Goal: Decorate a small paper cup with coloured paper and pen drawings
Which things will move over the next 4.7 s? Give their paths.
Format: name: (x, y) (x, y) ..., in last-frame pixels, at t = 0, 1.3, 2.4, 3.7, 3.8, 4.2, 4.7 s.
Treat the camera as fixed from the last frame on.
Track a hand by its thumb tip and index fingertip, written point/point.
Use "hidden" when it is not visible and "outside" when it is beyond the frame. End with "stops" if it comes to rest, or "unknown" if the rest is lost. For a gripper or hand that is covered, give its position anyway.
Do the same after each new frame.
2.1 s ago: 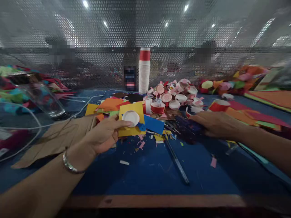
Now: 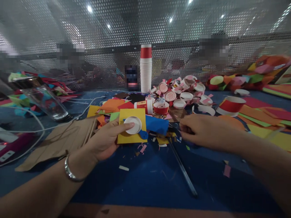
small paper cup with yellow and blue paper decoration: (132, 125) (139, 127) (140, 129) (141, 134) (141, 134) (141, 135) (140, 133)
thin wooden stick: (176, 124) (156, 122) (153, 125) (155, 129) stops
left hand: (136, 123)/(139, 122) (144, 125)/(145, 122) (144, 126)/(146, 124) (145, 132)/(147, 131) (145, 132)/(147, 132) (148, 135)/(149, 133) (146, 133)/(146, 130)
right hand: (183, 132)/(189, 134) (152, 132)/(154, 131) (153, 129)/(160, 139) (154, 133)/(162, 142) (155, 134)/(162, 142) (154, 133)/(162, 142) (154, 135)/(162, 142)

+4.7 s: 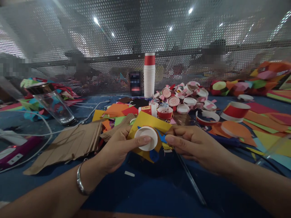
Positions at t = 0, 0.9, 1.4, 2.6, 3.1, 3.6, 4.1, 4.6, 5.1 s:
left hand: (153, 138)/(153, 135) (157, 143)/(154, 135) (153, 138)/(151, 128) (155, 142)/(148, 130) (154, 143)/(146, 129) (151, 146)/(151, 128) (150, 142)/(150, 132) (148, 137)/(147, 129) (149, 136)/(148, 130)
right hand: (162, 140)/(170, 147) (161, 141)/(166, 148) (161, 138)/(166, 146) (161, 132)/(171, 147) (162, 134)/(169, 147) (163, 135)/(174, 145) (164, 135)/(175, 145) (164, 135)/(180, 144) (164, 135)/(177, 145)

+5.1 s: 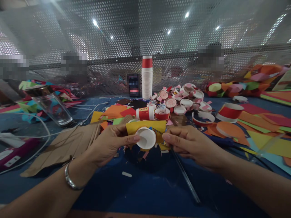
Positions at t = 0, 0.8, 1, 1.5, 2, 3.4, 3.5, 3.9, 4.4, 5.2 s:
small paper cup with yellow and blue paper decoration: (146, 136) (147, 138) (147, 138) (148, 140) (149, 142) (147, 142) (147, 143) (148, 144) (146, 142) (146, 141)
thin wooden stick: (159, 132) (158, 134) (158, 134) (158, 135) stops
left hand: (145, 137)/(144, 132) (145, 138)/(146, 133) (146, 139)/(146, 134) (147, 141)/(147, 136) (146, 143)/(148, 137) (146, 142)/(146, 133) (146, 142)/(146, 134) (147, 144)/(148, 133) (145, 148)/(145, 142) (145, 143)/(143, 135)
right hand: (159, 136)/(173, 145) (158, 141)/(170, 148) (158, 139)/(171, 147) (158, 137)/(171, 147) (158, 138)/(169, 149) (158, 141)/(169, 150) (158, 140)/(168, 151) (157, 142)/(168, 152) (160, 141)/(170, 151) (159, 138)/(170, 151)

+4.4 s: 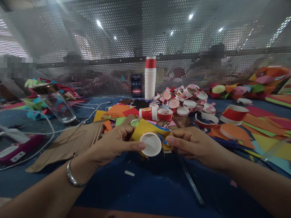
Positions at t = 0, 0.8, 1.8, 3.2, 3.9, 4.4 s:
left hand: (149, 147)/(148, 141) (150, 142)/(147, 134) (151, 141)/(145, 137) (150, 150)/(149, 136) (148, 143)/(140, 143) (149, 144)/(145, 141)
right hand: (164, 140)/(174, 151) (164, 137)/(174, 150) (163, 138)/(175, 151) (164, 135)/(180, 147) (166, 133)/(180, 147) (166, 134)/(183, 147)

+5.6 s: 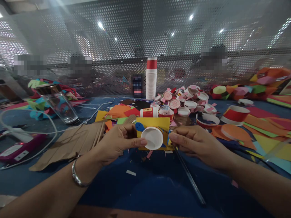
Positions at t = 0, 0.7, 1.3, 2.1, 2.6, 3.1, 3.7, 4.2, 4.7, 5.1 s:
left hand: (151, 142)/(147, 137) (152, 144)/(149, 138) (151, 145)/(148, 141) (150, 143)/(146, 137) (151, 142)/(146, 141) (149, 132)/(143, 135) (149, 132)/(143, 135) (152, 132)/(149, 132) (153, 136)/(151, 136) (154, 138)/(153, 138)
right hand: (167, 134)/(183, 146) (167, 135)/(182, 147) (167, 137)/(182, 149) (167, 137)/(180, 149) (166, 137)/(180, 149) (167, 135)/(180, 148) (167, 136)/(179, 149) (166, 135)/(180, 147) (165, 137)/(179, 148) (165, 140)/(178, 148)

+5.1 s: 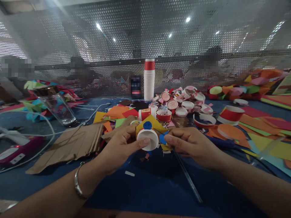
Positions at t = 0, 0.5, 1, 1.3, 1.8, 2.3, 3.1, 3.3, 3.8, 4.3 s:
small paper cup with yellow and blue paper decoration: (148, 136) (148, 137) (149, 139) (149, 139) (149, 140) (149, 141) stops
thin wooden stick: (161, 134) (161, 135) (162, 135) (162, 136) (162, 137) (162, 138) (163, 140) stops
left hand: (152, 139)/(151, 138) (153, 141)/(153, 142) (154, 142)/(154, 143) (154, 144)/(155, 145) (154, 145)/(156, 150) (154, 146)/(154, 148) (155, 148)/(154, 151) (154, 149)/(153, 150) (151, 141)/(153, 146) (152, 145)/(154, 147)
right hand: (162, 141)/(176, 149) (162, 141)/(177, 148) (163, 142)/(175, 150) (162, 142)/(175, 150) (163, 140)/(176, 151) (163, 140)/(175, 153) stops

